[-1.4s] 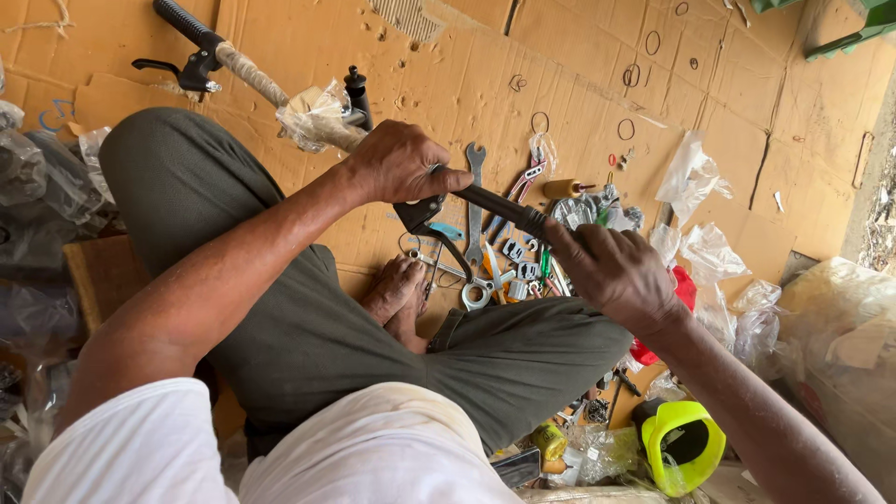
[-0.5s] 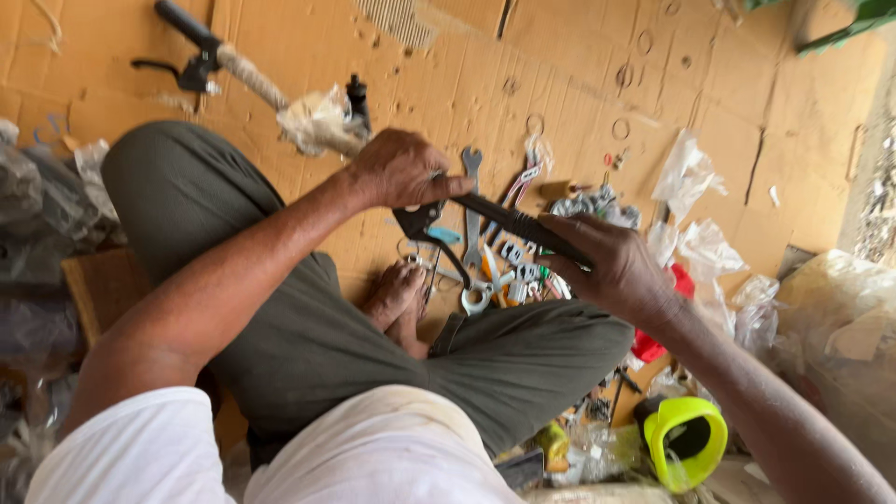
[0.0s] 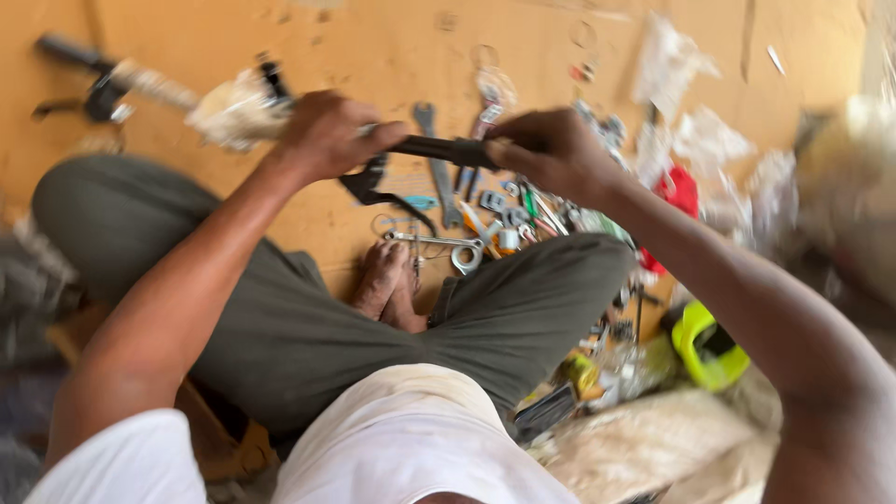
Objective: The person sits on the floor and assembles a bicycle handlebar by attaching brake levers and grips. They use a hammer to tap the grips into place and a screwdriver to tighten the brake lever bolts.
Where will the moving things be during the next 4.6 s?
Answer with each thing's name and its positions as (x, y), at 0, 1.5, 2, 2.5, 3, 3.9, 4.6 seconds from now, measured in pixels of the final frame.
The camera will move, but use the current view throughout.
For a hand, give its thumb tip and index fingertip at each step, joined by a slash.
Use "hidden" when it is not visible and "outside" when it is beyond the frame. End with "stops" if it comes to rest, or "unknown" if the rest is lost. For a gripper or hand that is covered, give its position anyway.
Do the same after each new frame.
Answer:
bicycle handlebar with grips and brake levers: (245, 118) (284, 34) (251, 54) (238, 31) (230, 44) (223, 34) (226, 36)
wooden-handled hammer: hidden (691, 195) (866, 245) (850, 328) (834, 340) (823, 320) (520, 177)
left hand: (402, 134)/(366, 140) (382, 76)/(356, 41) (354, 50)/(310, 65) (348, 48)/(308, 55) (342, 47)/(299, 66) (338, 51)/(297, 66) (349, 73)/(326, 67)
right hand: (497, 154)/(496, 146) (640, 240)/(629, 246) (732, 285)/(723, 260) (773, 315)/(741, 285) (803, 326)/(776, 303) (772, 303)/(776, 278) (530, 244)/(528, 234)

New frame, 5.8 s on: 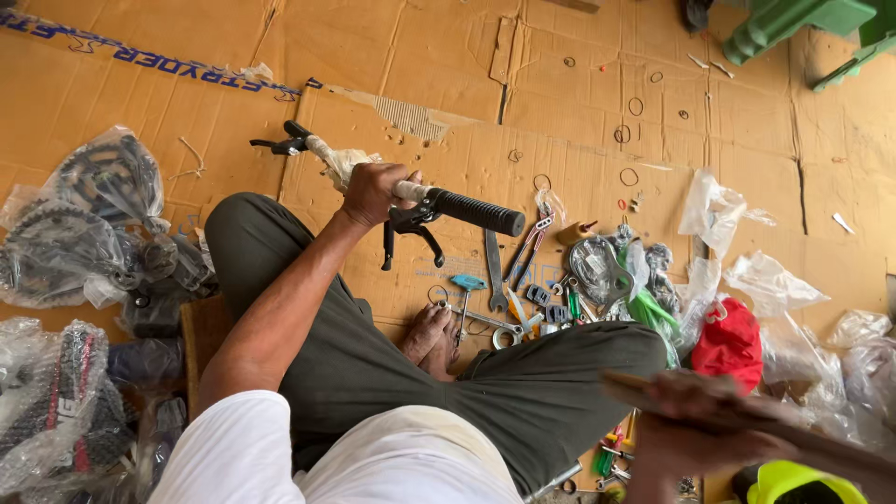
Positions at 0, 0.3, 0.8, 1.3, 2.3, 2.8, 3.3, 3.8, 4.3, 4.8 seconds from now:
bicycle handlebar with grips and brake levers: (356, 169) (333, 146) (350, 163) (357, 158) (357, 154) (353, 156) (357, 146) (349, 168) (377, 176) (381, 174)
wooden-handled hammer: (798, 441) (692, 296) (734, 357) (739, 392) (530, 303) (526, 285) (582, 286) (541, 278) (520, 269) (509, 291)
left hand: (425, 183)/(399, 185) (410, 175)/(390, 170) (417, 171)/(394, 176) (425, 181)/(415, 175) (430, 159)/(403, 172) (423, 169)/(401, 177) (425, 167)/(407, 171) (421, 176)/(409, 170) (440, 198)/(418, 203) (442, 209)/(434, 210)
right hand: (699, 403)/(656, 387) (635, 362)/(616, 358) (639, 363)/(627, 353) (601, 344)/(592, 340) (488, 321)/(492, 311) (500, 317)/(503, 317) (553, 333)/(558, 327) (523, 316)/(525, 313) (538, 279)/(538, 265) (485, 268)/(487, 253)

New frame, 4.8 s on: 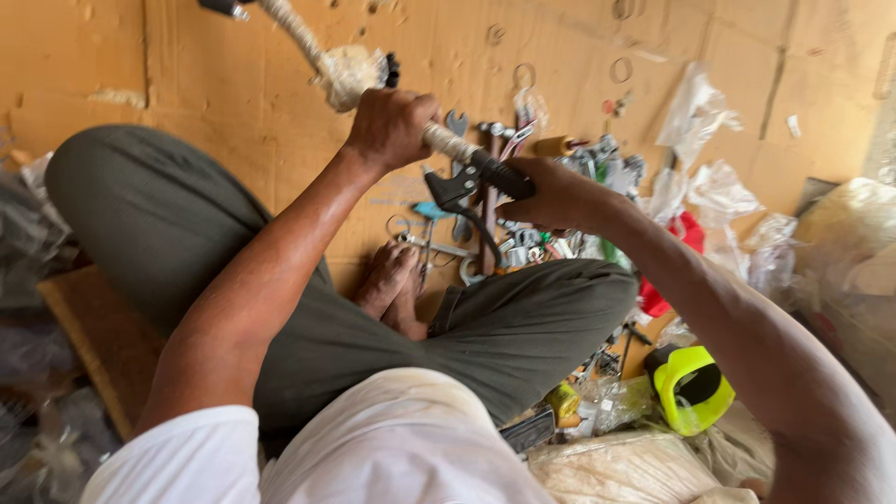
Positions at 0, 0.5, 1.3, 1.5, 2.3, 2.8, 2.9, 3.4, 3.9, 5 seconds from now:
bicycle handlebar with grips and brake levers: (353, 78) (367, 80) (364, 85) (365, 89) (355, 89) (350, 76) (348, 72) (340, 75) (344, 100) (336, 108)
wooden-handled hammer: (490, 199) (490, 199) (490, 199) (490, 199) (828, 399) (836, 427) (556, 253) (537, 192) (493, 139) (493, 139)
left hand: (437, 125)/(426, 127) (445, 127)/(434, 131) (435, 122)/(432, 119) (449, 129)/(427, 130) (443, 104)/(421, 116) (446, 115)/(423, 109) (450, 119)/(429, 99) (405, 114)/(402, 108) (386, 149)/(367, 110) (369, 163)/(423, 150)
right hand: (504, 215)/(500, 189) (513, 225)/(519, 194) (544, 198)/(552, 161) (512, 216)/(528, 192) (668, 289)/(678, 292) (694, 322)/(672, 330) (557, 293)/(564, 276) (517, 234)/(527, 231) (532, 186)/(516, 164) (432, 205)/(435, 176)

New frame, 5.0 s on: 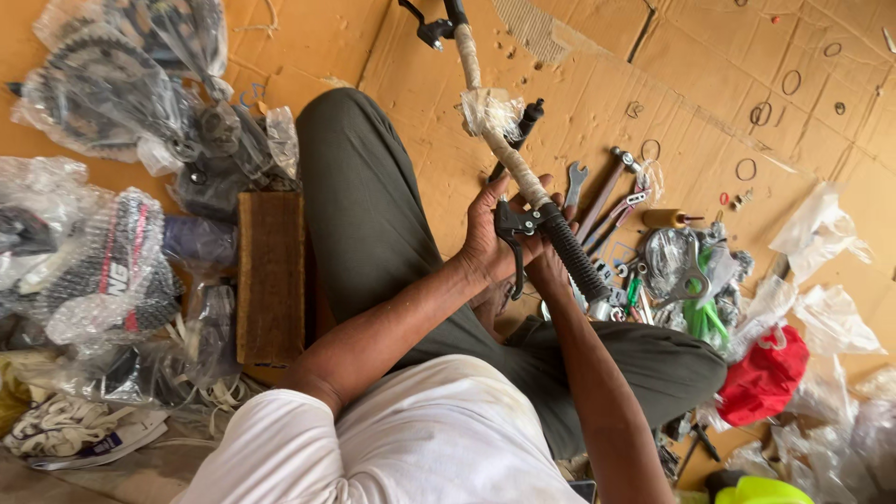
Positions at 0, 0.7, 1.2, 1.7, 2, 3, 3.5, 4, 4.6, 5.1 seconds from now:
bicycle handlebar with grips and brake levers: (490, 118) (488, 117) (515, 124) (517, 124) (524, 129) (537, 145) (543, 147) (543, 143) (540, 149) (552, 154)
teal T-handle screwdriver: hidden (736, 186) (649, 182) (616, 213) (623, 209) (645, 213) (657, 250) (656, 248) (652, 255) (648, 274)
left hand: (500, 173)/(547, 179) (511, 180)/(546, 182) (520, 193)/(553, 203) (521, 199)/(550, 209) (529, 206)/(560, 213) (534, 220)/(563, 226) (536, 224)/(566, 228) (536, 226)/(568, 227) (536, 230)/(566, 233) (537, 235)/(566, 238)
right hand: (518, 234)/(531, 209) (722, 189)/(744, 181) (646, 186)/(671, 173) (629, 213)/(627, 194) (613, 228)/(609, 187) (683, 268)/(651, 217) (643, 244)/(642, 198) (652, 263)/(651, 209) (650, 257)/(655, 217) (647, 248)/(652, 232)

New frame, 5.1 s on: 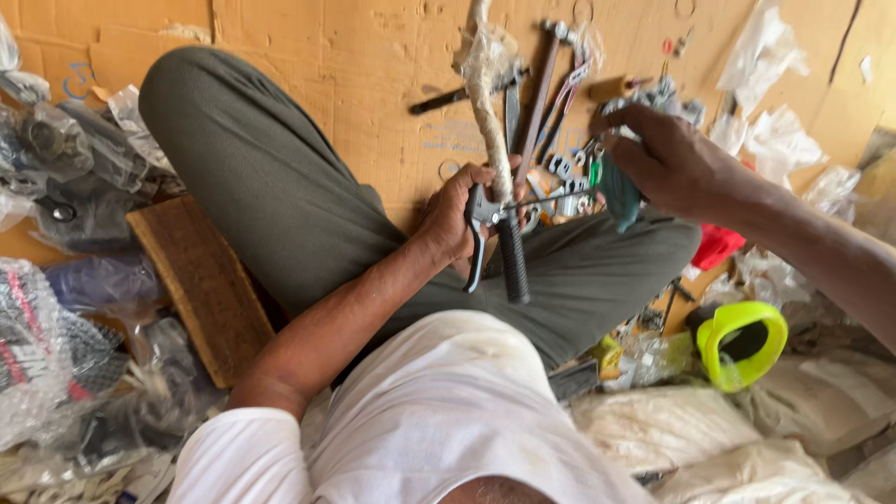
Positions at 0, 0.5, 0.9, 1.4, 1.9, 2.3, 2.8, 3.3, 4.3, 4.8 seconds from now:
bicycle handlebar with grips and brake levers: (483, 64) (497, 65) (491, 78) (497, 73) (511, 77) (500, 87) (524, 86) (505, 74) (560, 136) (585, 148)
teal T-handle screwdriver: (616, 185) (630, 191) (626, 207) (630, 206) (622, 219) (574, 194) (619, 224) (550, 200) (547, 227) (443, 104)
left hand: (488, 168)/(521, 161) (493, 171)/(523, 165) (490, 173)/(522, 169) (493, 174)/(522, 171) (505, 176)/(531, 171) (474, 156)/(514, 166) (508, 164)/(528, 180) (460, 134)/(504, 159) (509, 178)/(540, 202) (541, 207)/(549, 220)
right hand: (612, 160)/(614, 137) (621, 168)/(610, 155) (643, 234)/(624, 187) (608, 226)/(604, 175) (589, 175)/(584, 175) (588, 212)/(550, 186) (585, 171)/(583, 178) (562, 205)/(538, 181) (596, 232)/(607, 213) unknown

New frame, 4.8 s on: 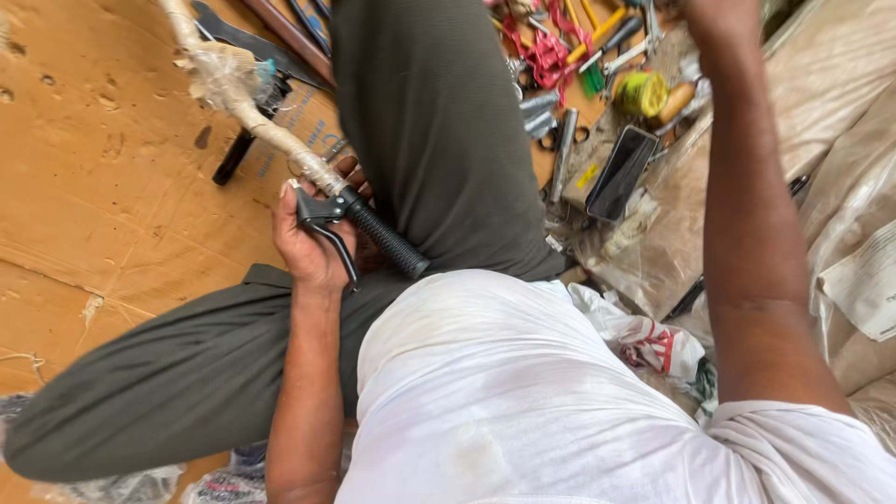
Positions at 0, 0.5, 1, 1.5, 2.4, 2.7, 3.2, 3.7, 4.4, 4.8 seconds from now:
bicycle handlebar with grips and brake levers: (227, 81) (184, 55) (222, 125) (164, 137) (192, 55) (159, 35) (159, 39) (173, 52) (242, 135) (227, 121)
short black stem collar: hidden (480, 69) (552, 27) (66, 153) (91, 253) (60, 240) (58, 236) (130, 215) (197, 235) (187, 221)
small yellow oil bottle: outside outside outside outside outside outside outside outside outside (51, 92)
left hand: (281, 188)/(317, 172) (254, 198)/(295, 177) (246, 187)/(238, 152) (81, 171)/(67, 117) (45, 250)/(57, 251) (32, 239)/(20, 223) (63, 229)/(28, 208) (154, 221)/(118, 193) (206, 256)/(143, 202) (160, 272)/(141, 268)

